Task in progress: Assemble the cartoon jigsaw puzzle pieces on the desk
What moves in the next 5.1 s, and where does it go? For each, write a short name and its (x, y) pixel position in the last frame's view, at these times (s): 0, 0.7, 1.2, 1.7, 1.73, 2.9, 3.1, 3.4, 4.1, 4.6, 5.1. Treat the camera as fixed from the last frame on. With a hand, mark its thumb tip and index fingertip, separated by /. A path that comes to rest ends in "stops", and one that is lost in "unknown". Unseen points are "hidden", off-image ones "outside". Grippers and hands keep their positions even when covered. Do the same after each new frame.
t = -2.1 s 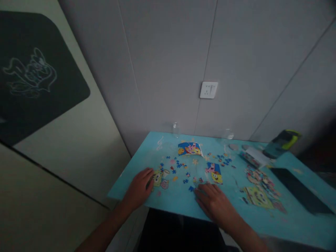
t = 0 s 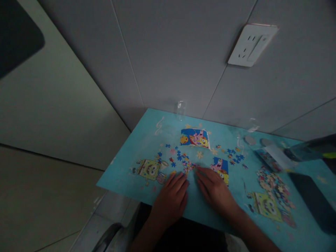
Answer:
small pink jigsaw piece: (193, 166) (193, 166) (200, 172) (215, 183) (216, 184) (221, 187) (219, 185) (218, 186) (222, 171) stops
left hand: (187, 194)/(191, 183) (190, 181)/(195, 169) (190, 183)/(195, 176) stops
right hand: (200, 181)/(194, 172) (199, 174)/(195, 167) (201, 176)/(198, 171) (210, 189)/(207, 186) (211, 191)/(208, 187) (219, 194)/(216, 186) (214, 192)/(211, 186) (211, 192)/(212, 189) (219, 174)/(216, 172) (220, 176)/(217, 169) (217, 176)/(215, 170)

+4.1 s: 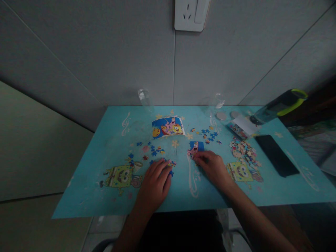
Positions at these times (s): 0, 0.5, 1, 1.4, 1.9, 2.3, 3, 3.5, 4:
small pink jigsaw piece: (193, 156) (195, 156) (194, 157) (192, 157) (192, 157) (191, 158) (184, 170) (185, 168) (192, 157)
right hand: (197, 158)/(194, 157) (198, 159)/(194, 153) (195, 160)/(193, 155) (193, 160)/(192, 155) (193, 161)/(192, 156) (193, 160)/(191, 156) (187, 174)/(185, 174) (189, 171)/(186, 170) (197, 159)/(194, 156)

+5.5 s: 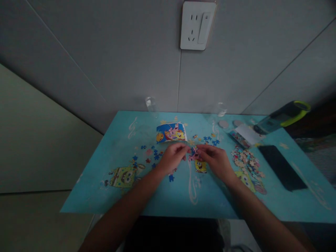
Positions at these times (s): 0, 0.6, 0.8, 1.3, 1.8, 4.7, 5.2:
small pink jigsaw piece: (192, 150) (184, 165) (187, 164) (184, 168) (185, 168) (183, 170) (183, 170)
small yellow and pink jigsaw piece: hidden hidden hidden hidden hidden (170, 167) (188, 155)
left hand: (187, 148)/(189, 151) (168, 144)/(171, 142) (168, 144)/(170, 142) (170, 146)/(173, 144) (159, 143)/(160, 141) (172, 170)/(170, 171) (186, 153)/(185, 154)
right hand: (197, 151)/(195, 147) (189, 167)/(183, 163) (191, 165)/(185, 162) (188, 170)/(183, 168) (188, 169)/(183, 167) (206, 215)/(195, 214) (192, 159)/(189, 155)

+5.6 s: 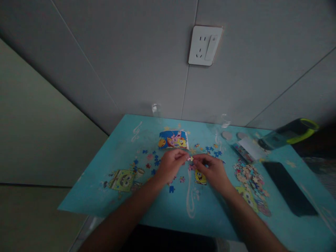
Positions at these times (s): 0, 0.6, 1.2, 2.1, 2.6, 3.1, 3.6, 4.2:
small yellow and pink jigsaw piece: (191, 160) (193, 161) (192, 174) hidden hidden hidden (189, 179) hidden
left hand: (190, 156)/(189, 157) (189, 164)/(191, 161) (192, 179)/(192, 177) (193, 185)/(191, 180) (195, 191)/(192, 184) (191, 182)/(191, 181) (190, 180)/(190, 178) (167, 146)/(168, 144)
right hand: (194, 161)/(192, 159) (194, 162)/(193, 161) (205, 153)/(203, 153) (202, 156)/(199, 154) stops

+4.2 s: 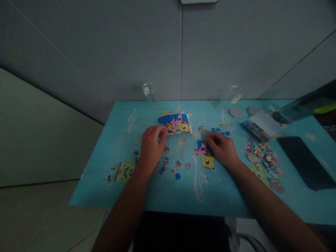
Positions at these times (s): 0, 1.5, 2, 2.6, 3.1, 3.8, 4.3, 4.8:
left hand: (167, 132)/(168, 130) (137, 163)/(140, 160) (129, 165)/(133, 161) (128, 164)/(131, 160) (134, 164)/(136, 159) (156, 180)/(161, 175) (157, 181)/(164, 174) (160, 174)/(167, 170)
right hand: (208, 138)/(206, 137) (208, 138)/(208, 136) (208, 139)/(208, 136) (208, 139)/(209, 136) (211, 138)/(211, 135) (212, 138)/(211, 135) (212, 139)/(210, 136) (196, 154)/(191, 150)

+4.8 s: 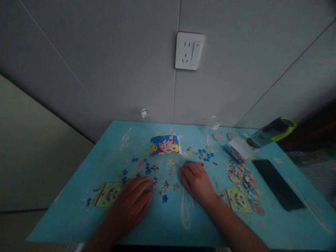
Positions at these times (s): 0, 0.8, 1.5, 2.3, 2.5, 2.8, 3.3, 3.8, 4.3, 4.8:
left hand: (148, 197)/(155, 192) (165, 179)/(171, 177) (162, 183)/(168, 182) (157, 173)/(162, 172) (148, 161)/(152, 160) (146, 156)/(149, 155) (150, 158)/(154, 153) (152, 162)/(155, 157) (154, 163)/(156, 160) (146, 156)/(148, 153)
right hand: (184, 174)/(180, 171) (183, 177)/(180, 173) (184, 177)/(182, 170) (194, 168)/(188, 164) (203, 161)/(198, 158) (200, 161)/(197, 159) (200, 162)/(196, 159) (198, 163)/(195, 160) (197, 164)/(193, 162) (196, 164)/(192, 162)

